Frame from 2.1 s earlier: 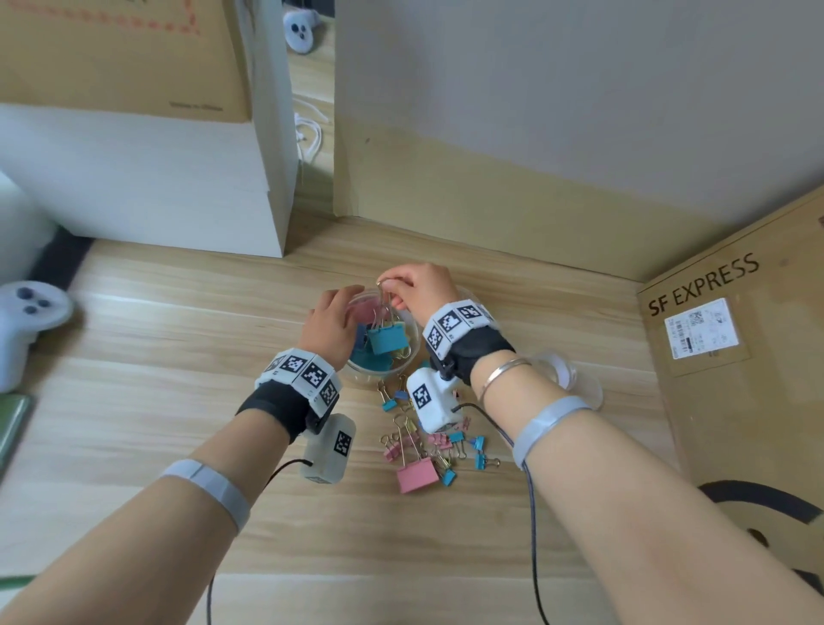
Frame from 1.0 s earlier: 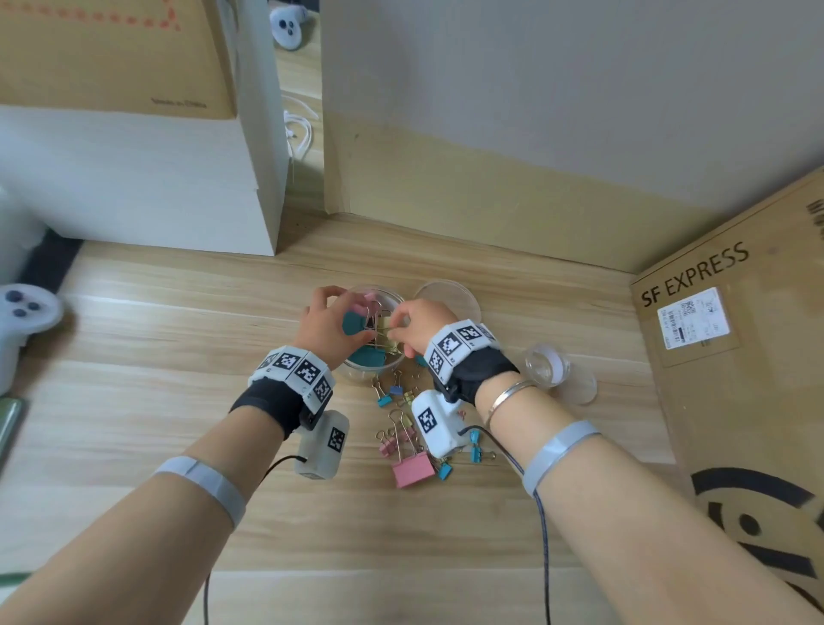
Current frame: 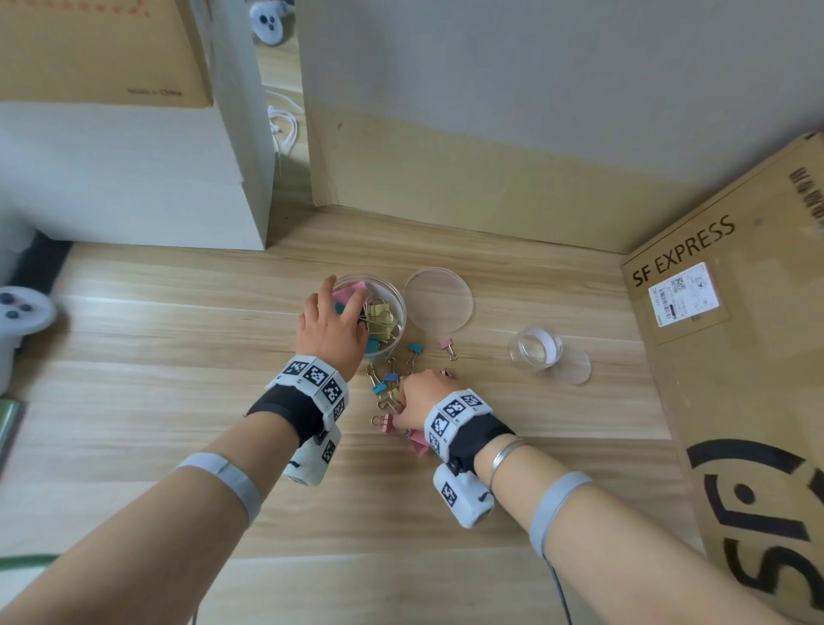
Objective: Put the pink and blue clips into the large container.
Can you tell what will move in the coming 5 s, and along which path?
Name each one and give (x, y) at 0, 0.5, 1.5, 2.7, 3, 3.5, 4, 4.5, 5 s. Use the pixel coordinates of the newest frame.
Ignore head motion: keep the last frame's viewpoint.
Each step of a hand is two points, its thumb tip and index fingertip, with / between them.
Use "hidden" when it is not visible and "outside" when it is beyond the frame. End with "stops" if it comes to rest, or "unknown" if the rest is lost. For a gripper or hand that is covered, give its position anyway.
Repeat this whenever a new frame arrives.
large clear plastic container: (369, 318) (369, 318) (369, 318) (369, 318) (348, 332) (342, 324) (343, 324) (347, 323) (378, 300)
large clear round lid: (438, 300) (436, 298) (433, 295) (412, 301) (351, 310) (342, 314) (344, 319) (347, 319) (378, 295)
large blue binder clip: (344, 314) (343, 316) (343, 316) hidden hidden (333, 319) (333, 319) (340, 319) (360, 300)
large pink binder clip: (418, 441) (408, 398) (385, 302) (385, 302) hidden hidden hidden hidden (399, 280)
left hand: (358, 323)/(361, 288) (326, 313)/(335, 272) (356, 306)/(344, 271) (344, 297)/(340, 272) (323, 286)/(335, 276) (311, 328)/(327, 294) (368, 371)/(324, 295) (366, 367)/(331, 295) (376, 346)/(346, 278)
right hand: (389, 420)/(412, 414) (368, 304)/(357, 293) (427, 324)/(448, 269) (419, 342)/(369, 263) (371, 350)/(309, 277) (356, 369)/(317, 279) (353, 370)/(322, 286) (357, 372)/(329, 284) (395, 297)/(402, 273)

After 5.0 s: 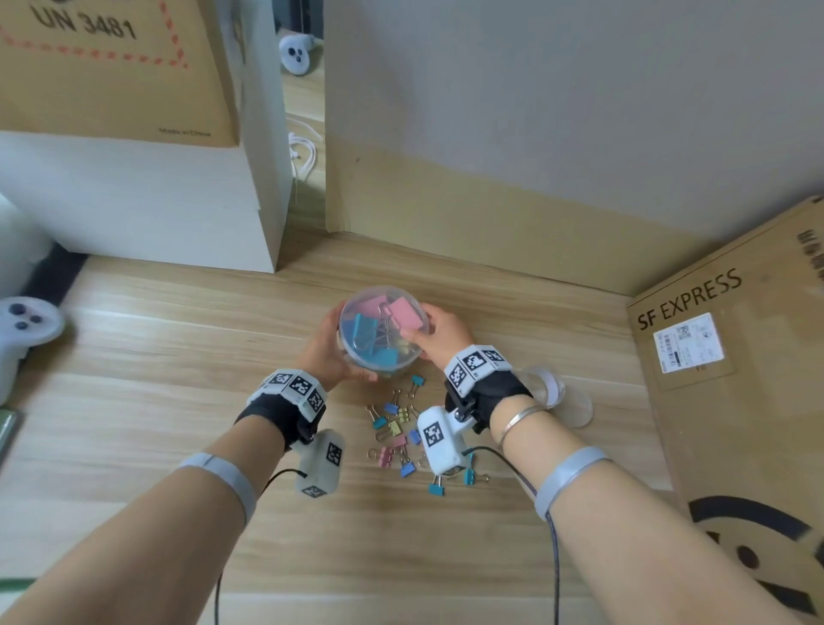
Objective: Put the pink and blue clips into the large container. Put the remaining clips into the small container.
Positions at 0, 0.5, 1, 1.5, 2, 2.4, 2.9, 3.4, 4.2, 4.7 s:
large clear plastic container: (382, 332) (392, 263) stops
large clear round lid: (382, 327) (393, 257) stops
small clear plastic container: (542, 387) (534, 388) (526, 390) (518, 391) (481, 398) (500, 404) stops
large blue binder clip: (364, 331) (375, 259) stops
large pink binder clip: (404, 314) (413, 250) stops
bunch of small coloured binder clips: (402, 439) (402, 439) (402, 439) (402, 439) (402, 439) (419, 437) (430, 440) (495, 380) (489, 403) (489, 403)
left hand: (377, 379)/(351, 307) (385, 304)/(359, 237) (374, 313)/(350, 282) (457, 399)/(454, 366) (434, 441)/(443, 401) (414, 454)/(430, 397) (418, 429)/(427, 402) (426, 450)/(437, 418) (415, 426)/(437, 418) (482, 383)/(496, 376)
right hand: (400, 331)/(408, 306) (420, 269)/(418, 251) (468, 319)/(471, 302) (508, 399)/(507, 370) (460, 406)/(450, 377) (424, 469)/(438, 410) (449, 439)/(440, 429) (490, 379)/(484, 374) (514, 404)/(507, 400) (482, 458)/(490, 425)

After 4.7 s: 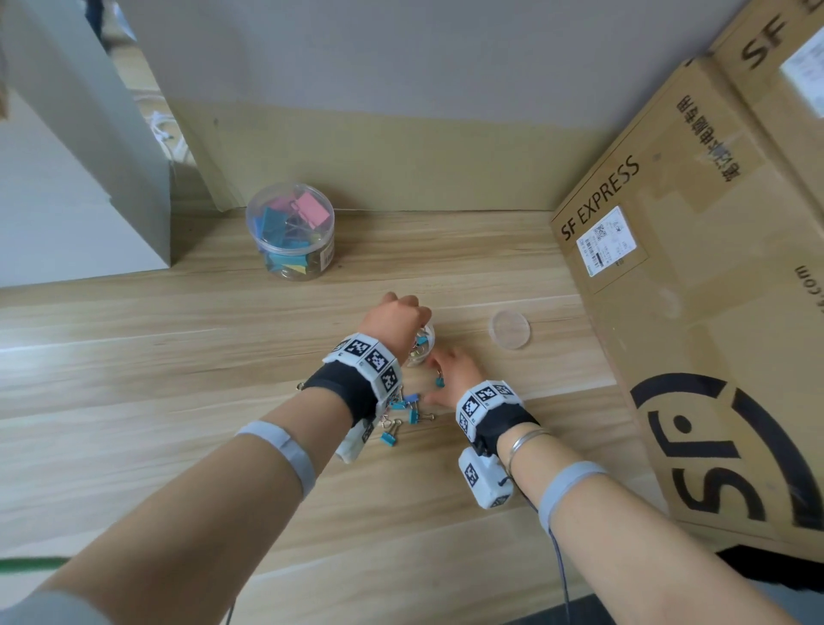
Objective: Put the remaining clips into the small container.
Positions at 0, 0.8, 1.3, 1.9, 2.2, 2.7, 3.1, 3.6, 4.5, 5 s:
small blue binder clip: (350, 430) (350, 430) (350, 430) (350, 430) (350, 430) (350, 430) (350, 430) (367, 419) (378, 412) (397, 378)
small teal binder clip: (388, 437) (388, 437) (388, 437) (388, 437) (388, 437) (388, 437) (388, 437) (398, 403) (416, 344) hidden
left hand: (404, 327)/(419, 317) (382, 348)/(388, 333) (366, 334)/(368, 330) (407, 329)/(408, 319) (373, 329)/(380, 321) (379, 376)/(359, 364) (341, 432)/(364, 384) (355, 413)/(366, 400) (366, 410)/(378, 399) (390, 370)/(395, 366)
right hand: (426, 399)/(430, 366) (414, 341)/(413, 330) (389, 421)/(379, 382) (401, 406)/(403, 404) (413, 401)/(405, 398) (412, 346)/(404, 345) (378, 427)/(374, 393) (394, 417)/(387, 409) (423, 352)/(417, 343) (414, 350)/(416, 316)

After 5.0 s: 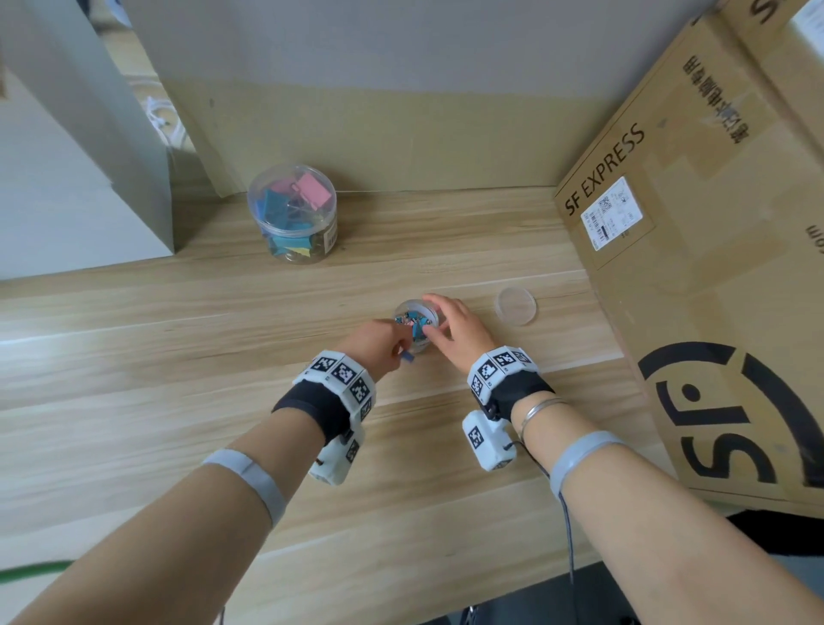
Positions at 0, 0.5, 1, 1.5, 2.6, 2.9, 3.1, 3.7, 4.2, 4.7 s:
small clear plastic container: (416, 323) (422, 328) (413, 328) (413, 325) (410, 328) (389, 334) (384, 336) (388, 340) (384, 337) (383, 331)
small clear round lid: (515, 305) (515, 305) (515, 305) (515, 305) (515, 305) (515, 305) (515, 305) (515, 305) (500, 304) (401, 323)
bunch of small coloured binder clips: (415, 325) (422, 331) (413, 328) (413, 325) (410, 328) (389, 334) (384, 336) (389, 340) (384, 337) (383, 331)
left hand: (399, 348)/(404, 345) (418, 321)/(423, 312) (391, 289)/(416, 288) (330, 362)/(349, 344) (364, 318)/(365, 303) (322, 385)/(319, 353) (313, 370)/(320, 358) (387, 328)/(392, 309) (394, 364)/(385, 304) (392, 364)/(380, 309)
right hand: (423, 328)/(423, 295) (456, 327)/(440, 300) (440, 326)/(428, 318) (368, 387)/(361, 367) (440, 308)/(426, 298) (417, 312)/(402, 303) (411, 314)/(395, 305) (467, 315)/(458, 300) (487, 320)/(512, 288) (399, 347)/(385, 290)

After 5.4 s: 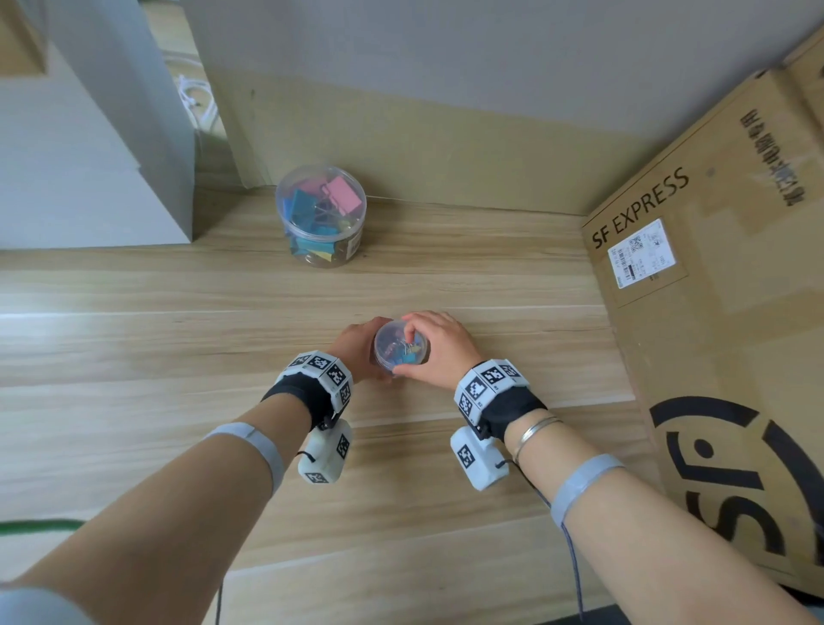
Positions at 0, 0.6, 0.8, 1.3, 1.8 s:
small clear plastic container: (399, 348) (395, 350) (396, 349) (408, 301) (396, 223)
small clear round lid: (400, 344) (396, 345) (397, 345) (410, 295) (399, 210)
bunch of small coloured binder clips: (400, 349) (396, 353) (397, 352) (410, 305) (397, 225)
left hand: (395, 377)/(393, 328) (392, 380)/(394, 329) (397, 370)/(400, 334) (401, 334)/(392, 276) (379, 287)/(385, 274)
right hand: (395, 372)/(410, 348) (382, 373)/(406, 320) (388, 374)/(401, 321) (401, 323)/(409, 266) (390, 240)/(401, 201)

